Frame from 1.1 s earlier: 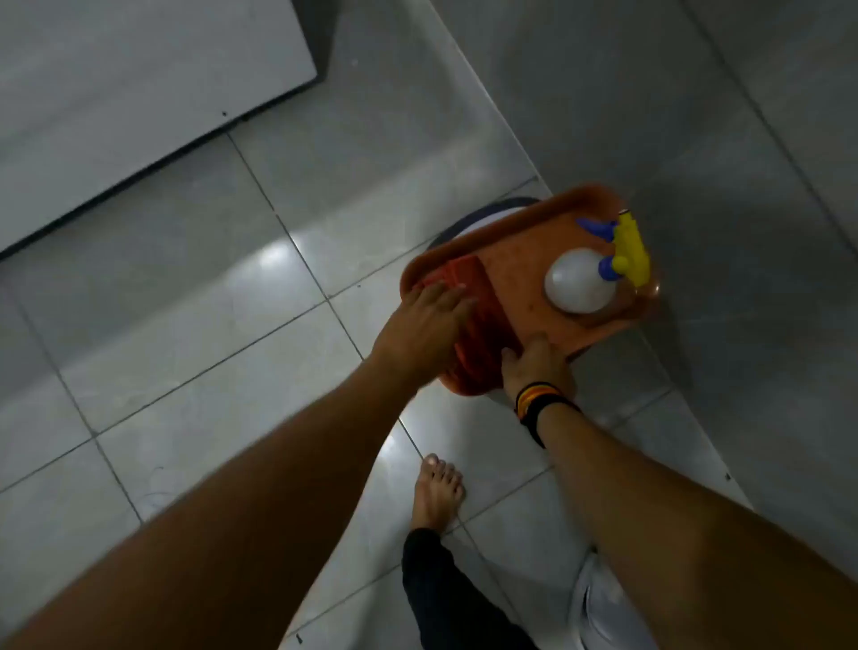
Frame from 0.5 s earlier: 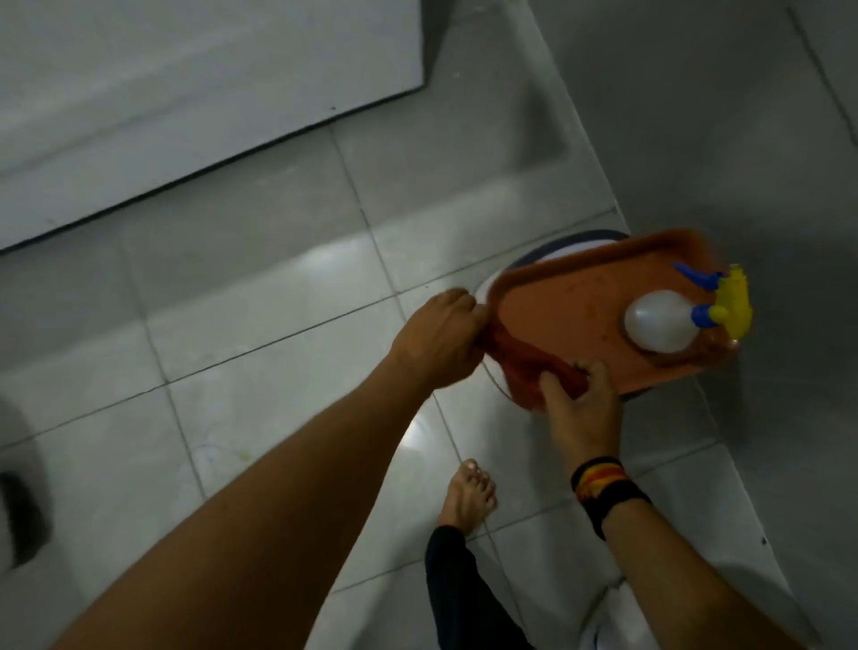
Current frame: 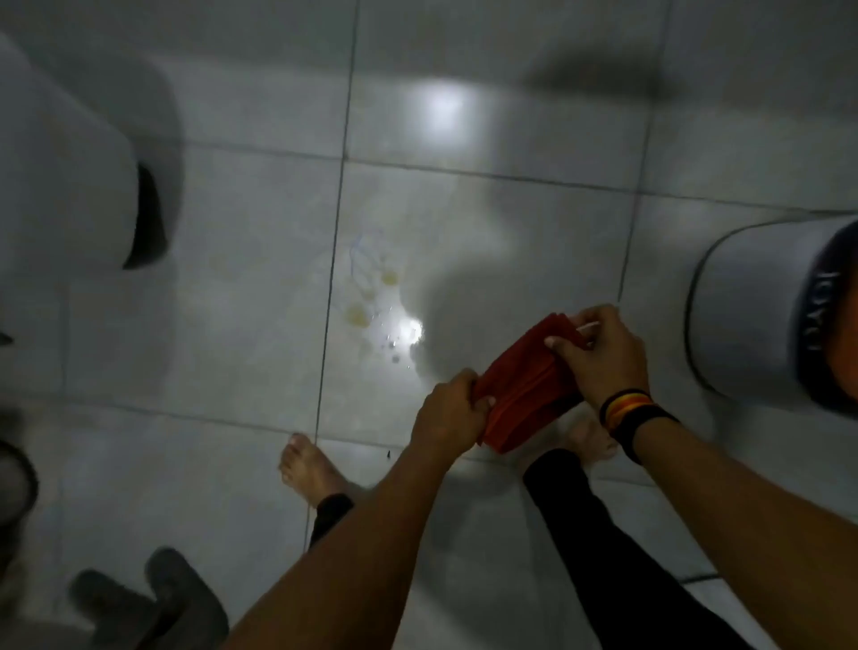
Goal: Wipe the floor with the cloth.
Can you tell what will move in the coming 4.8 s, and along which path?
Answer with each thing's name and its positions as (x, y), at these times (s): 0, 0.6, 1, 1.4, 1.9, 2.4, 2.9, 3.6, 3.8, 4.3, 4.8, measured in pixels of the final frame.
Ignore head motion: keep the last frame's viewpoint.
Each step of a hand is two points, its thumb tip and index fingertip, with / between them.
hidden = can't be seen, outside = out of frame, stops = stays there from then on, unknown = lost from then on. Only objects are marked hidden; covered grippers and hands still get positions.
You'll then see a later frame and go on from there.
folded red cloth: (531, 382) (441, 362) (380, 372) (407, 295) (421, 277) (418, 288) (384, 311) (312, 267) (299, 320) (286, 263) (379, 319)
left hand: (492, 398)/(485, 393) (352, 409)/(284, 375) (352, 416)/(280, 378) (350, 356)/(273, 345) (353, 365)/(270, 346) (353, 365)/(269, 346) (351, 366)/(269, 346) (353, 366)/(271, 346) (352, 362)/(274, 350) (350, 364)/(269, 347) (349, 366)/(267, 346)
right hand: (546, 337)/(573, 327) (424, 359)/(442, 327) (357, 393)/(346, 368) (383, 292)/(399, 264) (399, 270)/(420, 243) (399, 285)/(411, 255) (367, 314)/(363, 283) (288, 272)/(286, 239) (286, 338)/(261, 319) (271, 272)/(256, 244) (365, 325)/(367, 289)

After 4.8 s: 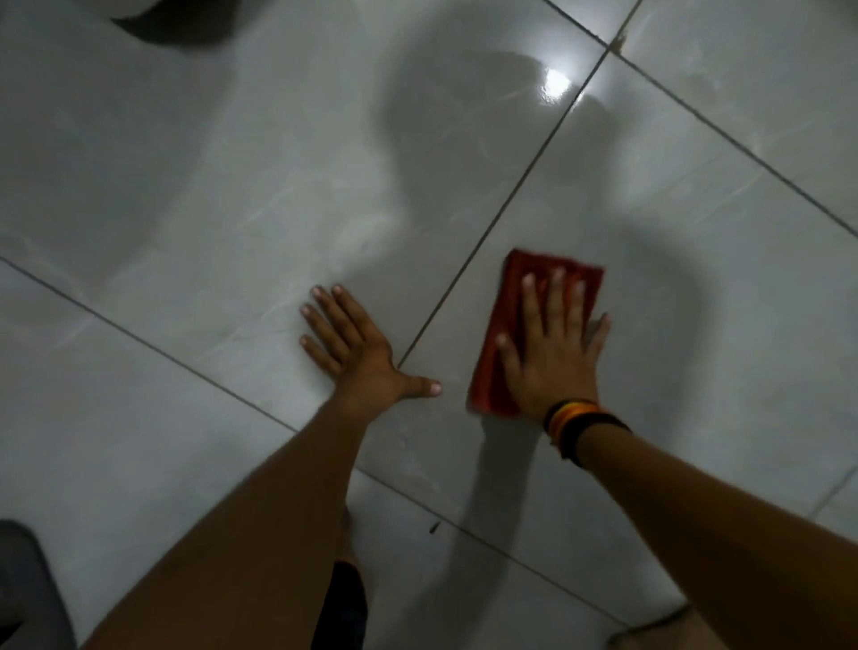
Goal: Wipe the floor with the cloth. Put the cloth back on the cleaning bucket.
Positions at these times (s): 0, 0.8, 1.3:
folded red cloth: (535, 336) outside outside
left hand: (454, 386)/(329, 292) (755, 559)/(757, 516) outside
right hand: (505, 333)/(535, 279) outside outside

